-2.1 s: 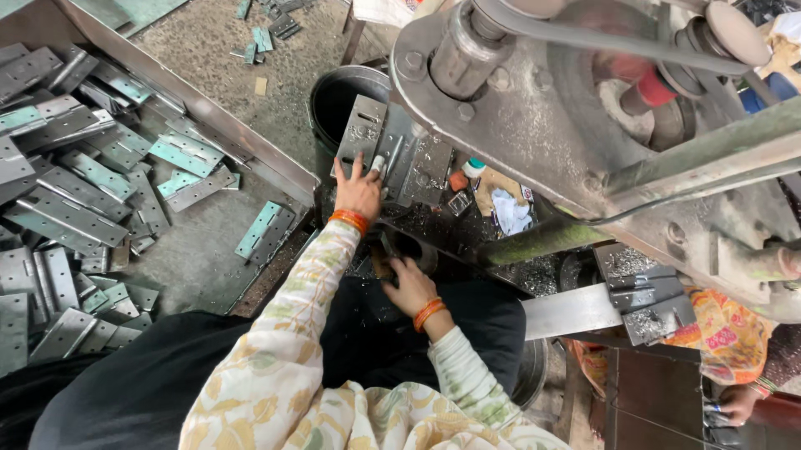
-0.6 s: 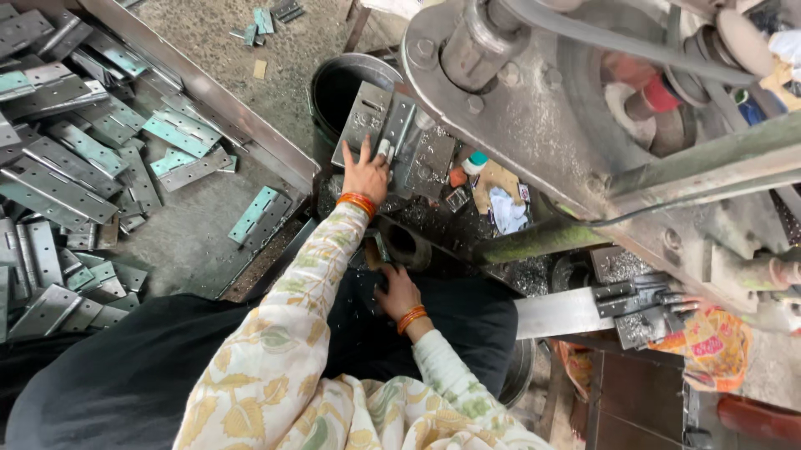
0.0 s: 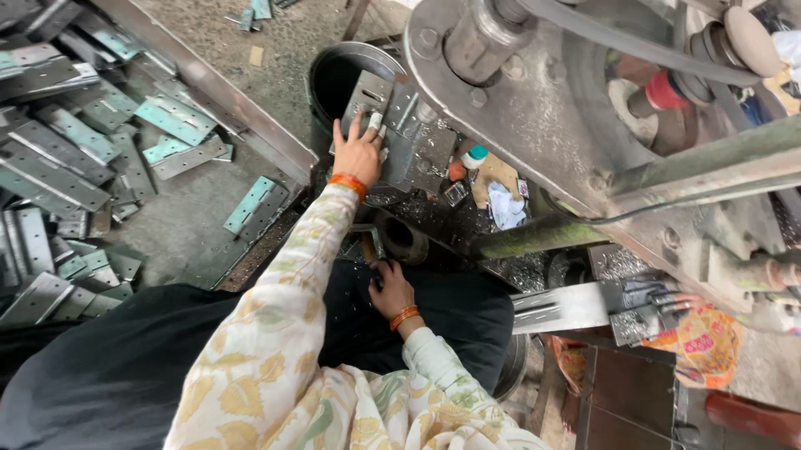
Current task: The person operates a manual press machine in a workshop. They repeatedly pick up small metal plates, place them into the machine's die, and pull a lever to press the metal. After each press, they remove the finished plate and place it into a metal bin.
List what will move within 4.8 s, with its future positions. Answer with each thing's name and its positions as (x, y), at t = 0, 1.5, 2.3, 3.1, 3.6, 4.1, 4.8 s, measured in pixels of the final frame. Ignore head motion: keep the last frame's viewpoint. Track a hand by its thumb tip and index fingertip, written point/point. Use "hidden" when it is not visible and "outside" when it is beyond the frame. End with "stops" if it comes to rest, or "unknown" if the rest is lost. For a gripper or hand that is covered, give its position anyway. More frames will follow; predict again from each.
metal press lever with dark grip: (379, 249) (380, 235) (379, 232) (374, 232) (372, 246) stops
small teal-tinted steel hinge: (255, 207) (301, 133) (394, 139) (389, 146) (389, 147) (390, 140) (395, 125)
left hand: (382, 151)/(382, 129) (309, 163)/(293, 140) (372, 180)/(387, 162) (370, 185)/(378, 175) (371, 182)/(372, 164) (377, 168)/(376, 153) (380, 163)/(382, 157)
right hand: (372, 284)/(375, 268) (373, 270)/(377, 248) (372, 272)/(378, 247) (372, 270)/(375, 248) (365, 283)/(373, 259) (361, 284)/(364, 266) (361, 291)/(363, 274)

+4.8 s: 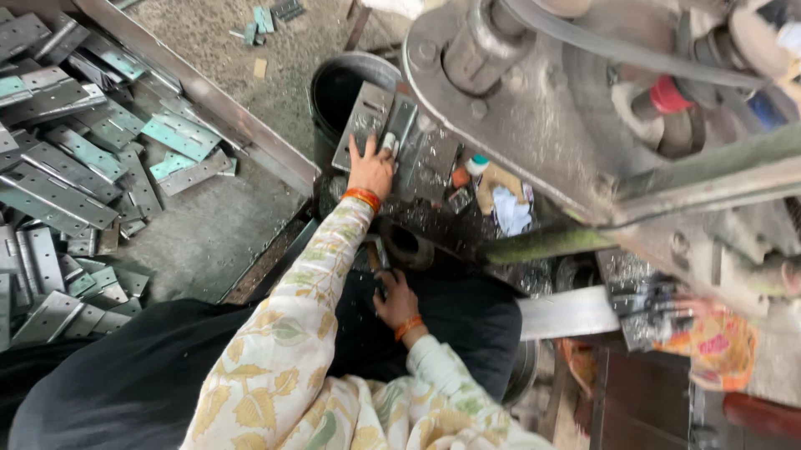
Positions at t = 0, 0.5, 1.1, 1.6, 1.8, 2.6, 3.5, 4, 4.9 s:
metal press lever with dark grip: (382, 256) (384, 250) (380, 239) (381, 238) (387, 239) (385, 246) (382, 239) (377, 250) (380, 239)
small teal-tinted steel hinge: (399, 129) (404, 121) (396, 120) (387, 170) (387, 186) (390, 166) (390, 145) (394, 134) (397, 121)
left hand: (386, 167)/(387, 161) (390, 150)/(390, 137) (381, 162)/(379, 152) (369, 208)/(373, 189) (370, 201)/(372, 187) (375, 210)/(376, 182) (374, 181)/(374, 168) (378, 167)/(380, 153) (382, 161)/(383, 148)
right hand: (371, 296)/(373, 279) (379, 284)/(384, 263) (378, 278)/(383, 255) (378, 277)/(383, 251) (384, 259)/(396, 228) (387, 217)/(388, 187) (379, 281)/(384, 255) (375, 289)/(379, 266) (380, 277)/(385, 254)

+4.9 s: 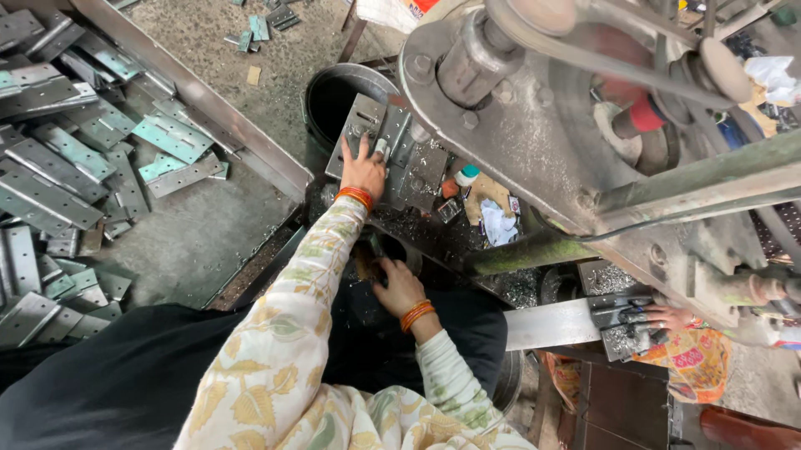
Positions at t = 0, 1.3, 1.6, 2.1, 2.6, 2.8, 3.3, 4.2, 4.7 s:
small grey steel hinge: hidden hidden hidden hidden (211, 220) (202, 218) (207, 219) (213, 203) (364, 163)
teal-grey perforated steel hinge: (173, 138) (154, 128) (158, 131) (152, 142) (180, 215) (178, 222) stops
narrow folded steel hinge: hidden hidden hidden (163, 119) (201, 198) (202, 202) (206, 208) stops
bright silver open hinge: hidden hidden (152, 184) (152, 184) (159, 241) (159, 248) stops
left hand: (381, 173)/(382, 161) (204, 155)/(183, 122) (229, 132)/(200, 120) (228, 154)/(201, 134) (242, 235)/(229, 209) (239, 236)/(223, 217) (224, 226)/(206, 212) (213, 219)/(192, 198) (359, 176)/(353, 147)

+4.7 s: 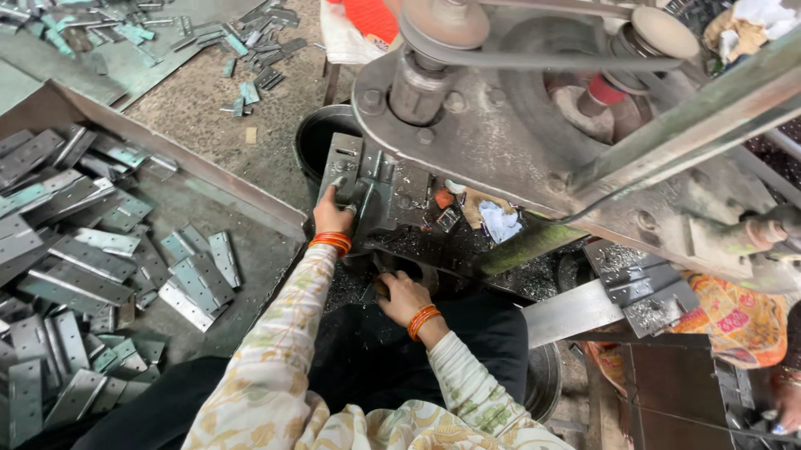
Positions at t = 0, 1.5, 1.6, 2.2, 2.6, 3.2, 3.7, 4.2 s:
metal press lever with dark grip: (379, 264) (376, 274) (375, 286) (375, 290) (375, 283) (371, 283) (373, 270) (378, 268)
small grey steel hinge: (353, 191) (377, 183) (377, 181) (378, 172) (377, 166) (376, 158) (368, 196) (372, 235)
left hand: (351, 204)/(340, 179) (365, 213)/(364, 208) (365, 210)/(364, 204) (370, 203)/(371, 193) (369, 205)/(370, 192) (366, 191)/(367, 180) (356, 235)/(356, 217) (350, 240)/(350, 225)
right hand: (380, 301)/(382, 277) (379, 312)/(383, 291) (374, 328)/(377, 301) (375, 325)/(377, 303) (376, 323)/(378, 298) (370, 323)/(371, 309) (374, 309)/(376, 286) (386, 275)/(393, 249)

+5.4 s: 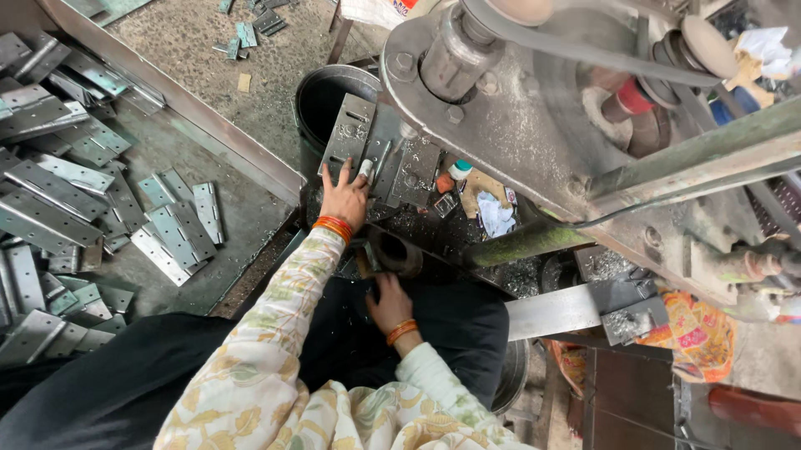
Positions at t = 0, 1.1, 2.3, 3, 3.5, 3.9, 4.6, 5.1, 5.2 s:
metal press lever with dark grip: (372, 260) (374, 248) (376, 252) (368, 243) (374, 244) (375, 245) (373, 257) stops
small grey steel hinge: (380, 164) (388, 138) (388, 123) (389, 127) (389, 127) hidden hidden hidden hidden
teal-grey perforated steel hinge: (183, 233) (183, 233) (183, 233) (166, 227) (293, 168) (380, 157) (381, 147) stops
left hand: (364, 198)/(366, 184) (376, 173)/(374, 161) (371, 159)/(371, 137) (199, 238)/(156, 228) (311, 187)/(286, 163) (365, 212)/(377, 186) (369, 195)/(369, 178) (373, 174)/(370, 159) (372, 179)/(371, 167)
right hand: (365, 293)/(377, 269) (376, 281)/(379, 259) (371, 286)/(378, 268) (370, 278)/(373, 259) (372, 279)/(374, 259) (371, 282)/(375, 257) (366, 297)/(369, 277) stops

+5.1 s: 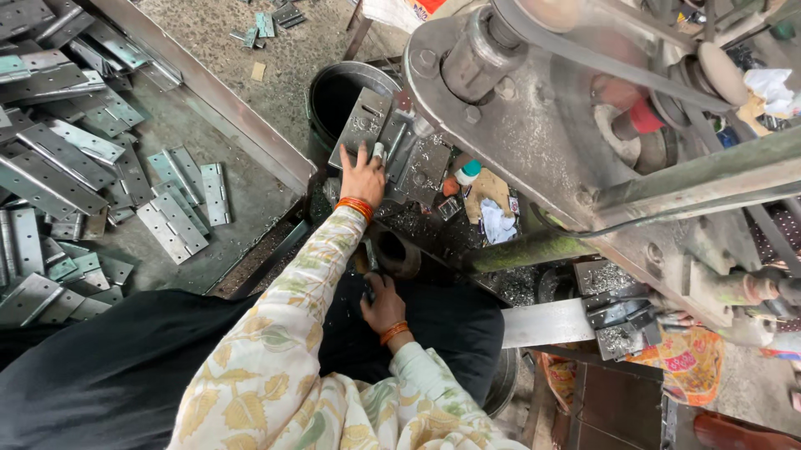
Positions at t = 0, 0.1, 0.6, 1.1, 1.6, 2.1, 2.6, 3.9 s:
metal press lever with dark grip: (370, 256) (374, 257) (372, 258) (373, 245) (376, 251) (377, 241) (379, 253) (374, 255)
teal-grey perforated steel hinge: (397, 144) (399, 145) (402, 134) (401, 134) (407, 128) (388, 180) (382, 211) (391, 162)
left hand: (382, 172)/(381, 158) (381, 176)/(381, 165) (390, 167)/(391, 155) (385, 165)/(385, 153) (394, 152)/(393, 138) (363, 215)/(366, 200) (356, 201)/(351, 188) (374, 195)/(372, 182)
right hand: (363, 292)/(369, 271) (363, 293)/(368, 273) (365, 291)/(371, 273) (372, 280)/(378, 259) (369, 289)/(373, 270) (373, 276)/(378, 255) (398, 236)/(410, 215) (367, 296)/(372, 270)

